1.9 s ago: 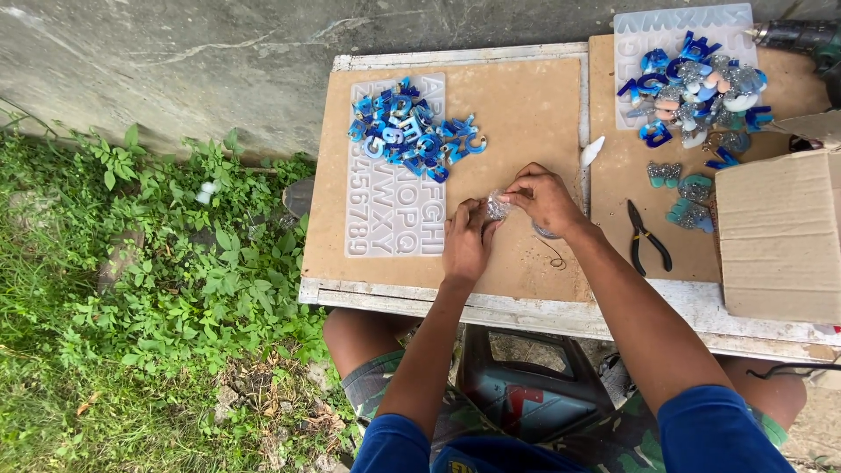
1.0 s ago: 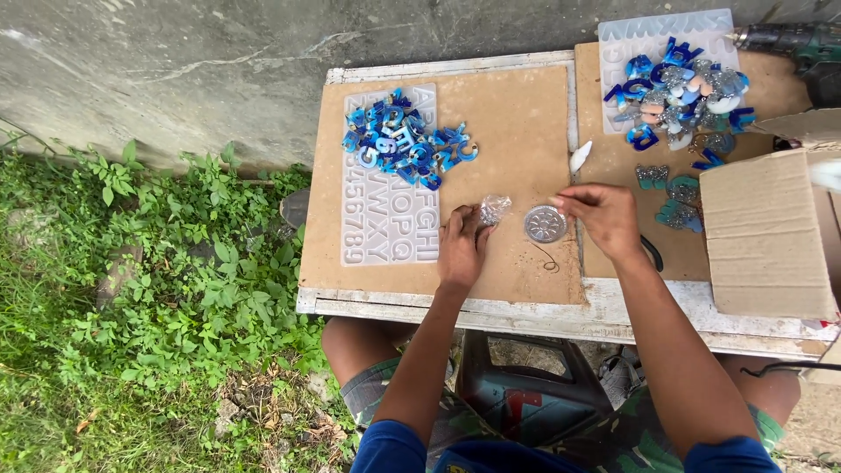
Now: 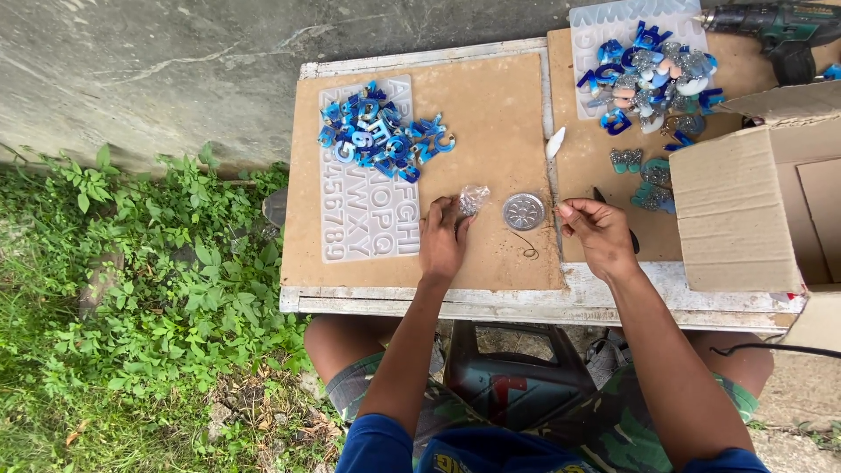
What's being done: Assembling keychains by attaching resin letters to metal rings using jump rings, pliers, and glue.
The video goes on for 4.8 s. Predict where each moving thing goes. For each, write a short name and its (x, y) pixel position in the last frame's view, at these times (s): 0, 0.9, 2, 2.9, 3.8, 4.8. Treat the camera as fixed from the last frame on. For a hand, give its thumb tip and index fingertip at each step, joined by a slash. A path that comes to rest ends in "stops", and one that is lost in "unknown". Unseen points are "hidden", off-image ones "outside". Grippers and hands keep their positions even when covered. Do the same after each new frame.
silver glitter resin charm: hidden hidden hidden (475, 221) (505, 216) (506, 217)
left hand: (472, 218)/(457, 197) (473, 220)/(457, 198) (448, 214)/(454, 192) (466, 202)/(473, 191) (488, 195)/(503, 177) (490, 204)/(494, 189)
right hand: (561, 205)/(558, 208) (525, 222)/(527, 219) (521, 222)/(526, 219) (516, 221)/(523, 216) (523, 209)/(517, 219) (519, 209)/(519, 220)

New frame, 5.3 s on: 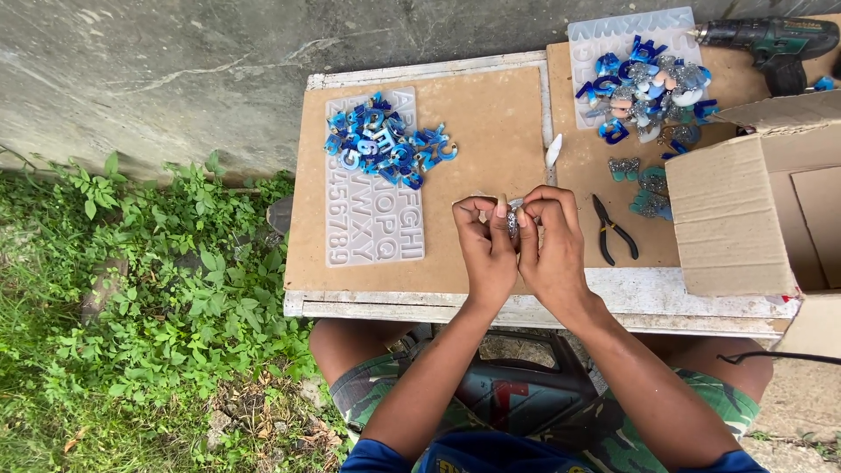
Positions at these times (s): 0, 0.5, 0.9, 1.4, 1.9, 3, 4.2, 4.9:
black and yellow needle-nose pliers: (607, 225) (607, 225) (607, 225) (607, 225) (605, 219) (574, 229) (528, 239) (528, 235)
silver glitter resin charm: (511, 221) (515, 228) (513, 230) (503, 224) (474, 214) (498, 221) (507, 220) (507, 221)
left hand: (491, 207)/(487, 206) (509, 225)/(513, 228) (506, 227)/(510, 231) (489, 215)/(489, 212) (460, 206)/(474, 198) (502, 217)/(483, 193) (508, 235)/(483, 193) (502, 229)/(516, 212)
right hand: (526, 210)/(527, 220) (515, 225)/(512, 228) (513, 225)/(505, 227) (526, 209)/(512, 221) (573, 238)/(616, 226) (566, 222)/(543, 238) (527, 242)/(526, 268) (531, 243)/(524, 285)

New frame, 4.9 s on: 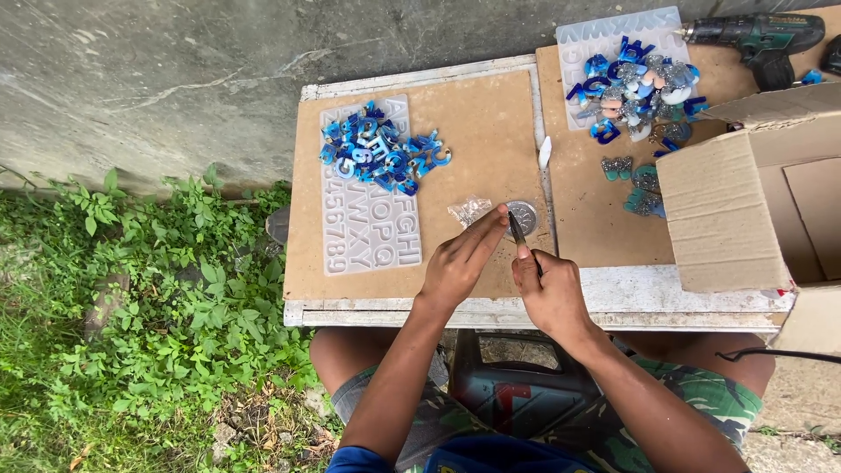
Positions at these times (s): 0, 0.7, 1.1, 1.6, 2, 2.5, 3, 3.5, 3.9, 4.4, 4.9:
black and yellow needle-nose pliers: (520, 239) (523, 235) (522, 239) (524, 237) (528, 235) (527, 235) (526, 237) (519, 237) (541, 232) (529, 236) (527, 238)
left hand: (494, 234)/(507, 217) (502, 238)/(483, 201) (498, 218)/(496, 201) (498, 228)/(512, 221) (505, 229)/(510, 211) (506, 226)/(498, 200) (495, 224)/(511, 212) (492, 225)/(506, 213) (482, 216)/(482, 200) (494, 217)/(492, 205) (498, 221)/(496, 209)
right hand: (524, 247)/(519, 289) (525, 243)/(520, 281) (524, 246)/(526, 279) (526, 243)/(521, 280) (528, 245)/(526, 279) (529, 242)/(533, 276) (527, 247)/(524, 283) (515, 248)/(501, 280) (538, 236)/(528, 246) (526, 238)/(521, 250) (526, 243)/(528, 264)

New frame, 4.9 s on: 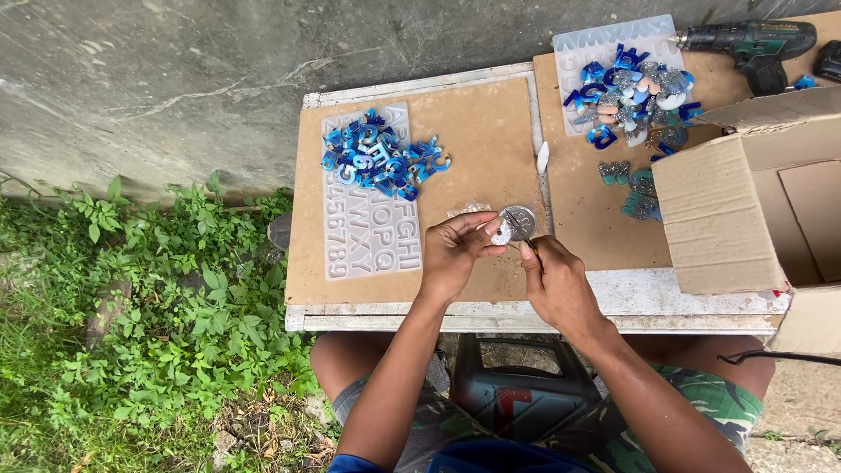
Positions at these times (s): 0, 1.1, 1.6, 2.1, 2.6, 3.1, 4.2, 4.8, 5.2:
silver glitter resin charm: (502, 233) (502, 216) (501, 226) (512, 218) (504, 219) (502, 225) (510, 220) stops
left hand: (497, 224)/(495, 212) (499, 224)/(488, 201) (469, 199)/(488, 198) (514, 232)/(510, 192) (503, 222)/(488, 194) (480, 199)/(492, 202) (507, 217)/(487, 191) (501, 204)/(505, 203) (513, 230)/(529, 206)
right hand: (525, 245)/(527, 267) (537, 241)/(534, 269) stops

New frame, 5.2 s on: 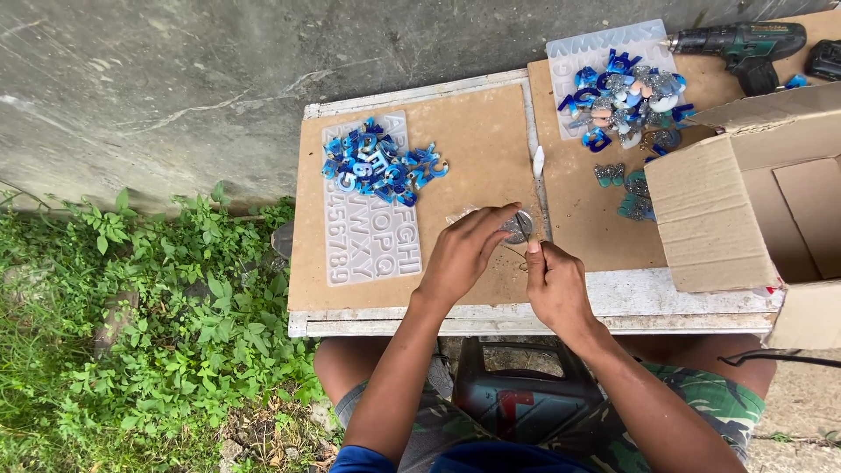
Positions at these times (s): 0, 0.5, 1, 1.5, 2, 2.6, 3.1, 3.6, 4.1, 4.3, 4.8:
left hand: (509, 233)/(524, 208) (497, 210)/(491, 195) (500, 225)/(527, 225) (509, 236)/(506, 200) (493, 215)/(503, 244) (505, 228)/(516, 219) (512, 234)/(508, 234) (507, 233)/(499, 201) (507, 224)/(508, 218) (506, 224)/(510, 214) (498, 225)/(505, 217)
right hand: (536, 244)/(531, 273) (544, 241)/(534, 273) (537, 242)/(535, 273) (533, 243)/(533, 276) (537, 242)/(538, 276) (535, 244)/(534, 274) (536, 241)/(536, 274) (542, 244)/(539, 278) (536, 244)/(536, 277) (537, 244)/(537, 276) (537, 238)/(524, 252)

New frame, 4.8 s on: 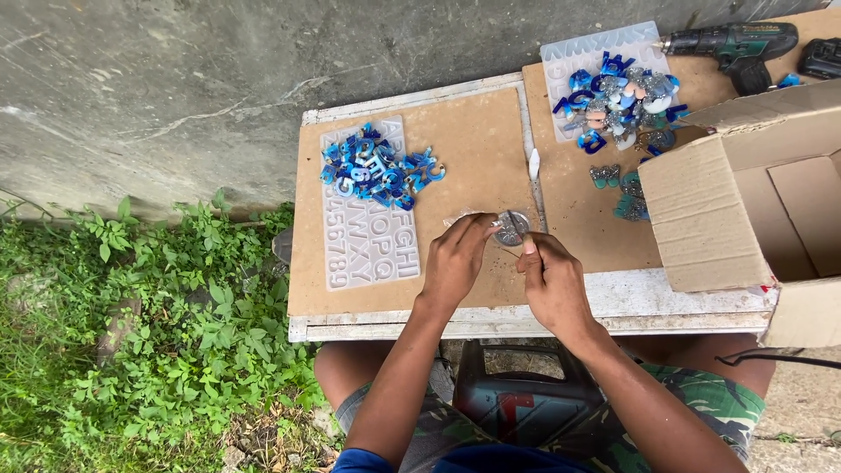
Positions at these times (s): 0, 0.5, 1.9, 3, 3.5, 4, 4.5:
black and yellow needle-nose pliers: (523, 238) (530, 238) (559, 230) (542, 245) (545, 253) (555, 232) (569, 231)
silver glitter resin charm: (503, 229) (505, 227) (483, 216) (508, 229) (506, 237) (499, 220) (498, 219)
left hand: (493, 227)/(500, 219) (489, 220)/(498, 204) (496, 224)/(478, 213) (489, 236)/(502, 219) (493, 244)/(507, 227) (502, 231)/(490, 218) (497, 228)/(487, 217)
right hand: (532, 240)/(519, 254) (534, 244)/(522, 260) (562, 239)/(549, 258) (543, 252)/(536, 260) (539, 259)/(548, 271) (561, 237)/(536, 245) (565, 232)/(567, 260)

